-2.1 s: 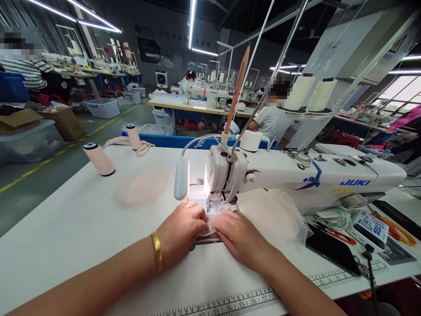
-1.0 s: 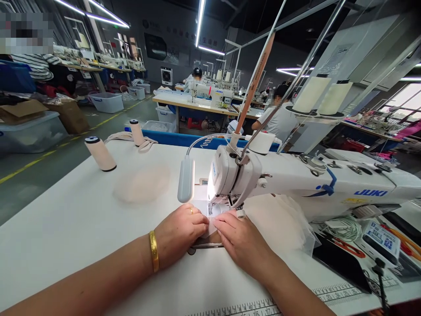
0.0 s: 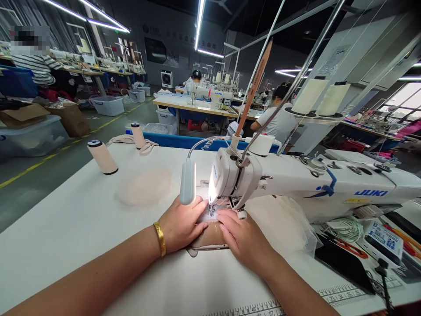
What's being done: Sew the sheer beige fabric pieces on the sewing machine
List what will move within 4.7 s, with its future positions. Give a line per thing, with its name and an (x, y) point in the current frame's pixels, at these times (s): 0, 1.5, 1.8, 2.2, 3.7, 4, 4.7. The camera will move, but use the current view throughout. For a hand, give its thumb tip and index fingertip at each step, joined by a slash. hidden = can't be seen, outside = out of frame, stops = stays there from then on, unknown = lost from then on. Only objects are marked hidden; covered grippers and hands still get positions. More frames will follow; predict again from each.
sheer beige fabric piece: (209, 213) (215, 232) (215, 229) (214, 223) (213, 221) (213, 215) (199, 222)
left hand: (205, 220)/(203, 217) (209, 224)/(209, 232) (206, 220)/(206, 229) (212, 248)/(213, 232) (206, 219)/(210, 228) (206, 214)/(209, 221) (198, 212)/(196, 219)
right hand: (225, 225)/(214, 220) (229, 228)/(225, 233) (228, 227)/(221, 227) (222, 230)/(220, 239) (222, 224)/(222, 230) (222, 221)/(216, 218) (203, 241)/(193, 227)

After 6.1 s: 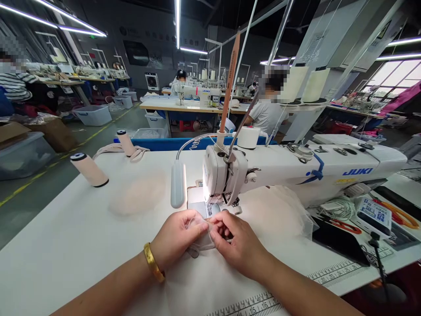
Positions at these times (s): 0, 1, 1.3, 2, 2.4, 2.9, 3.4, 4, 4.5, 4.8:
sheer beige fabric piece: (205, 241) (208, 248) (207, 249) (205, 250) (207, 250) (208, 250) (211, 244) (210, 238) (209, 231) (211, 231)
left hand: (211, 224)/(199, 233) (207, 229)/(205, 234) (208, 232)/(202, 234) (211, 232)/(212, 227) (207, 238)/(204, 238) (203, 227)/(205, 240) (205, 226)/(213, 229) (204, 221)/(212, 224) (193, 236)/(199, 248) (202, 232)/(210, 232)
right hand: (214, 232)/(211, 229) (217, 226)/(218, 237) (217, 227)/(218, 238) (216, 229)/(218, 236) (213, 231)/(217, 240) (217, 221)/(218, 225) (221, 222)/(212, 227) (224, 217)/(216, 224) (221, 232)/(219, 242) (220, 229)/(217, 237)

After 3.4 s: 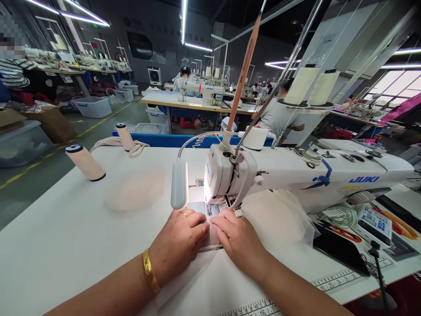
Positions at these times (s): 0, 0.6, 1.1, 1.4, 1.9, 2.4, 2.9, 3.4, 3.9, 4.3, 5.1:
sheer beige fabric piece: (209, 246) (209, 240) (208, 233) (210, 232) (210, 230) (210, 228) (209, 224) (207, 218) (202, 218) (209, 232) (213, 227)
left hand: (204, 227)/(212, 231) (203, 222)/(211, 226) (192, 237)/(197, 250) (200, 233)/(209, 234) (203, 236)/(207, 250) (200, 231)/(205, 243) (200, 226)/(206, 236) (200, 217)/(201, 229) (199, 215)/(198, 220) (203, 232)/(201, 237) (206, 230)/(211, 237)
right hand: (221, 224)/(211, 228) (224, 218)/(215, 225) (221, 234)/(217, 244) (220, 231)/(216, 239) (221, 236)/(221, 247) (222, 227)/(220, 240) (223, 226)/(211, 231) (222, 224)/(210, 224) (220, 228)/(211, 232) (223, 231)/(214, 233) (227, 233)/(218, 240)

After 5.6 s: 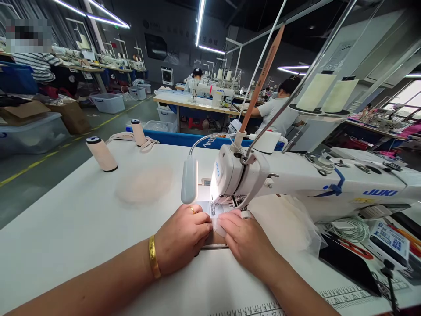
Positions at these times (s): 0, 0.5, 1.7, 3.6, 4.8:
sheer beige fabric piece: (216, 224) (214, 219) (176, 205) (145, 192) hidden
left hand: (208, 227)/(215, 233) (208, 220)/(211, 228) (195, 191)/(188, 191) (117, 185)/(129, 175) unknown
right hand: (235, 232)/(226, 237) (232, 229)/(219, 233) (226, 235)/(208, 236) (166, 174)/(169, 168) (244, 252)/(234, 244)

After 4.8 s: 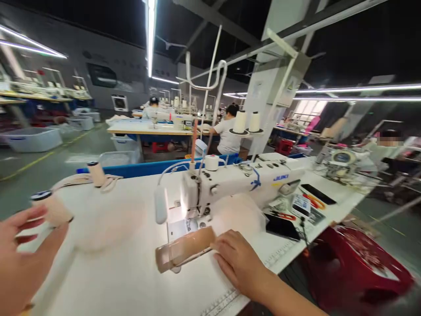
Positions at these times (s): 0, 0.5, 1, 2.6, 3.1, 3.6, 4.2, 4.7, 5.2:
sheer beige fabric piece: hidden hidden hidden (235, 213) (219, 251) (201, 259) (184, 267) (184, 315) (194, 271)
right hand: (219, 251)/(210, 249) (234, 228)/(233, 228) (241, 225)/(239, 229) (246, 211)/(244, 216) (231, 239)/(231, 245) (217, 265)/(218, 264) (254, 209)/(251, 203) (192, 295)/(191, 288) (198, 268)/(204, 268)

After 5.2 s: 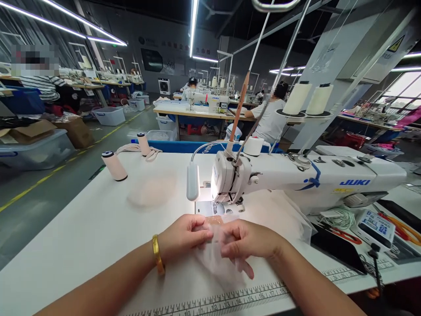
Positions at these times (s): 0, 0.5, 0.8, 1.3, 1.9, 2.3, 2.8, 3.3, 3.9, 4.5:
sheer beige fabric piece: (214, 250) (218, 249) (217, 248) (216, 249) (219, 248) (222, 244) (220, 241) (220, 238) (224, 225) (221, 215)
left hand: (216, 234)/(205, 240) (215, 229)/(204, 241) (215, 227)/(209, 233) (215, 229)/(208, 232) (213, 226)/(205, 231) (212, 218)/(212, 225) (214, 221)/(216, 228) (213, 223)/(216, 224) (201, 243)/(206, 247) (208, 224)/(214, 225)
right hand: (219, 250)/(225, 251) (212, 227)/(215, 230) (213, 226)/(216, 231) (215, 228)/(217, 234) (217, 224)/(220, 230) (222, 217)/(223, 223) (227, 218)/(218, 222) (228, 215)/(218, 212) (258, 223)/(240, 212) (231, 214)/(224, 217)

